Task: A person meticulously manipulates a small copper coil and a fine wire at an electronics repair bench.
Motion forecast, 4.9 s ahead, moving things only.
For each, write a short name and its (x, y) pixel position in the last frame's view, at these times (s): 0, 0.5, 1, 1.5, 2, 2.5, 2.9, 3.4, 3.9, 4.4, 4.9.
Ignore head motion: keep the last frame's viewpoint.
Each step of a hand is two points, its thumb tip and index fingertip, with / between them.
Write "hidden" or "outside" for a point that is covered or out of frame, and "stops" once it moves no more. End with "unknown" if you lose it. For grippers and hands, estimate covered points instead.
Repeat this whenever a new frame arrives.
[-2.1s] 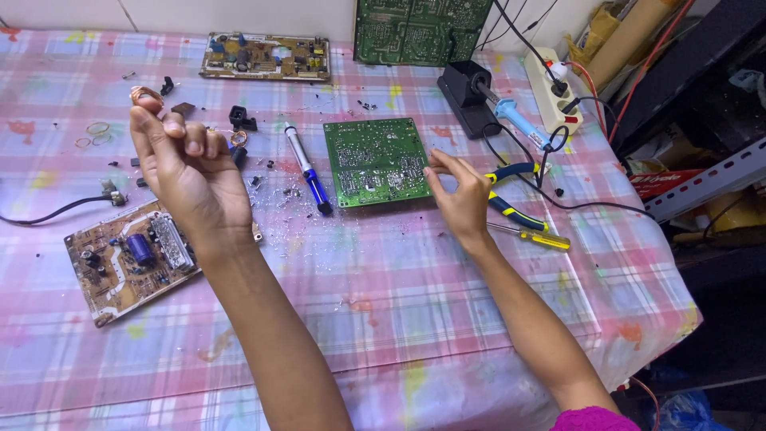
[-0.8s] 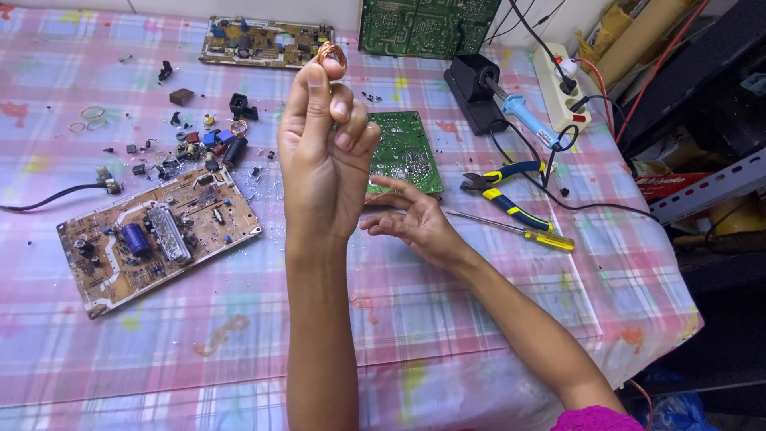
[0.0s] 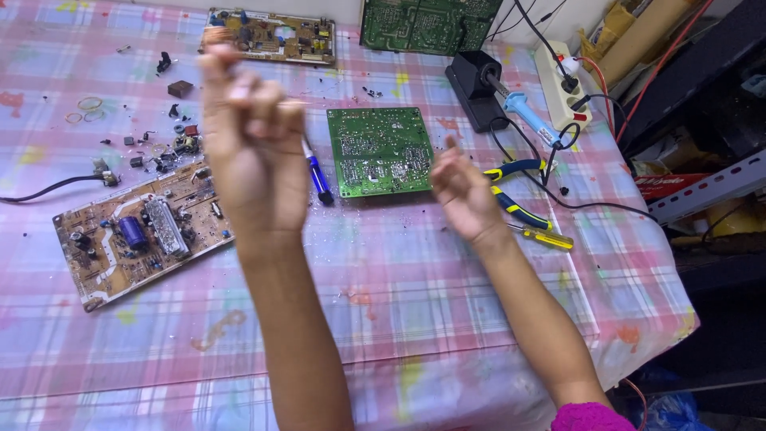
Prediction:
small copper wire coil: (217, 37) (89, 98) (116, 106) (231, 66) (359, 83) (389, 100) (403, 107) (391, 90) (384, 77) (378, 76) (374, 74)
left hand: (209, 73)/(226, 53) (75, 119)/(81, 106) (102, 124)/(110, 109) (229, 88)/(245, 67) (346, 89)/(367, 91) (385, 108)/(396, 116) (406, 115)/(416, 116) (388, 97)/(397, 96) (390, 92)/(394, 82) (383, 91)/(390, 81) (376, 89)/(385, 76)
right hand: (448, 159)/(448, 139) (458, 162)/(473, 134) (517, 134)/(551, 112) (452, 290)/(440, 200) (362, 135)/(343, 108) (403, 101)/(401, 101) (427, 80)/(417, 80) (426, 97)/(417, 78) (409, 109)/(399, 82) (404, 109)/(383, 91) (407, 110)/(383, 96)

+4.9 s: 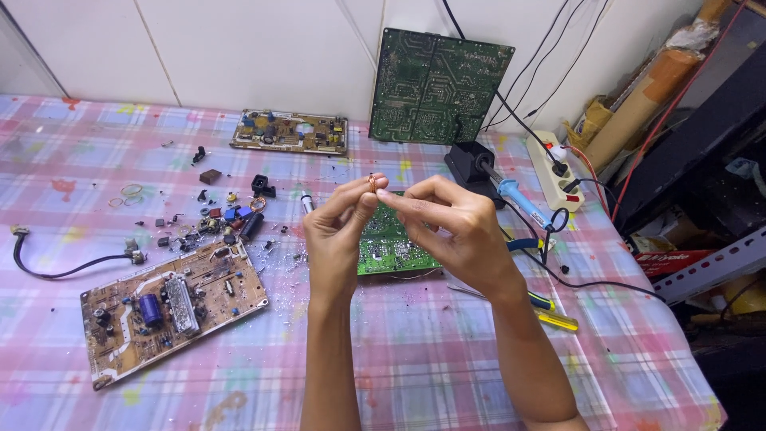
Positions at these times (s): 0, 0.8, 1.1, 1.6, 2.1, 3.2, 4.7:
small copper wire coil: (376, 181) (397, 198) (396, 194) (392, 185) (398, 187) (385, 183) (393, 193)
left hand: (378, 192)/(385, 181) (395, 206)/(410, 207) (396, 201)/(408, 195) (394, 197)/(400, 190) (395, 197)/(401, 192) (389, 194)/(392, 183) (388, 198)/(404, 196)
right hand: (402, 211)/(381, 202) (419, 184)/(421, 191) (416, 190)/(408, 188) (399, 209)/(397, 191) (416, 189)/(415, 177) (394, 212)/(388, 198) (413, 188)/(421, 199)

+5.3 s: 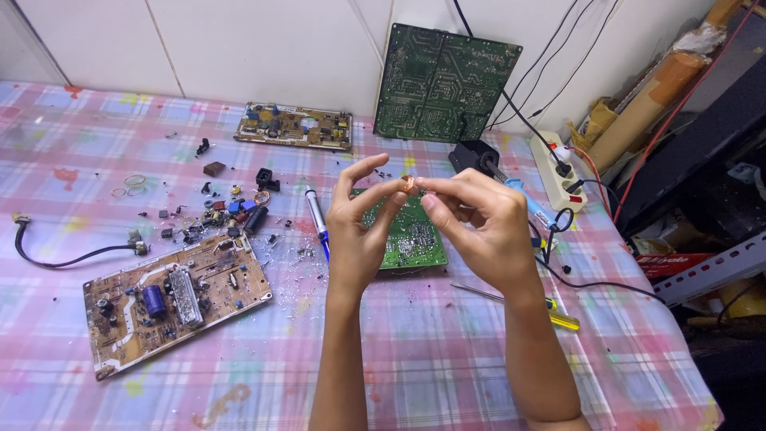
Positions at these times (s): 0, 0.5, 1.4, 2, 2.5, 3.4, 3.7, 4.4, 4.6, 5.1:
small copper wire coil: (408, 184) (400, 175) (388, 180) (401, 187) (416, 190) (384, 168) (385, 171) (408, 189) (424, 190) (399, 174)
left hand: (405, 191)/(413, 185) (399, 185)/(404, 177) (382, 188)/(397, 175) (385, 190)/(403, 197) (411, 197)/(419, 192) (386, 179)/(393, 168) (379, 181)/(390, 165) (398, 192)/(415, 200) (416, 195)/(428, 196) (400, 183)/(403, 179)
right hand: (425, 197)/(416, 182) (415, 207)/(407, 193) (409, 207)/(393, 205) (419, 184)/(431, 198) (447, 183)/(434, 184) (416, 205)/(401, 192) (415, 208)/(397, 192) (428, 177)/(437, 196) (447, 176)/(443, 189) (430, 208)/(416, 198)

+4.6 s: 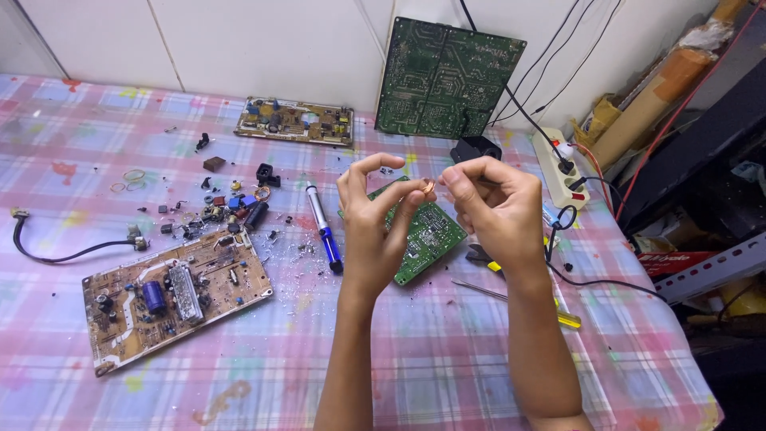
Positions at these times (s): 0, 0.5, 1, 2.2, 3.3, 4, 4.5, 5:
small copper wire coil: (427, 187) (402, 170) (409, 171) (409, 178) (407, 177) (391, 178) (415, 183) (432, 197)
left hand: (420, 192)/(431, 192) (403, 179)/(406, 175) (409, 179)/(414, 174) (396, 180)/(416, 182) (397, 181)/(412, 185) (378, 183)/(398, 189) (406, 188)/(421, 190) (420, 202)/(436, 211)
right hand: (451, 172)/(447, 186) (434, 204)/(420, 194) (461, 180)/(448, 175) (420, 183)/(432, 199) (464, 161)/(457, 157) (483, 172)/(499, 176) (503, 151)/(514, 155) (507, 142)/(513, 148)

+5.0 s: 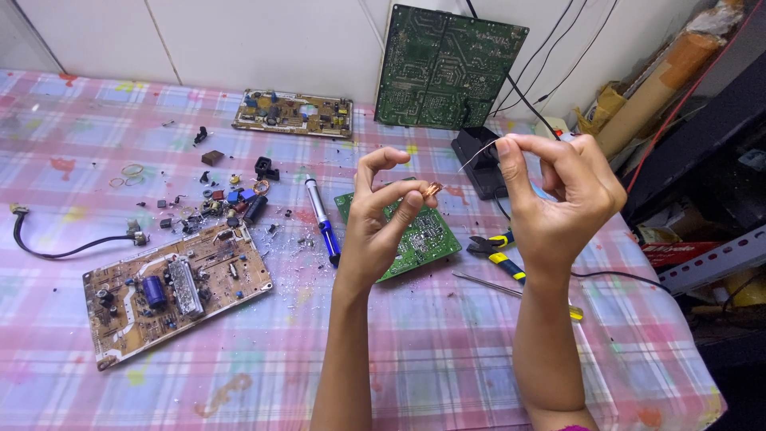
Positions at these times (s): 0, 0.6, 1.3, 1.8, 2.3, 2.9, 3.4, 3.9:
small copper wire coil: (431, 190) (396, 174) (404, 177) (425, 189) (404, 170) (388, 160) (385, 161) (408, 180)
left hand: (418, 195)/(435, 204) (383, 180)/(402, 184) (390, 181)/(407, 187) (415, 193)/(429, 195) (402, 177)/(405, 174) (389, 171)/(395, 158) (377, 170)/(391, 159) (391, 180)/(413, 196)
right hand: (507, 132)/(513, 138) (443, 180)/(437, 150) (426, 168)/(427, 166) (445, 162)/(452, 153) (414, 183)/(411, 180) (428, 183)/(419, 180) (411, 187)/(399, 186) (425, 170)/(443, 184)

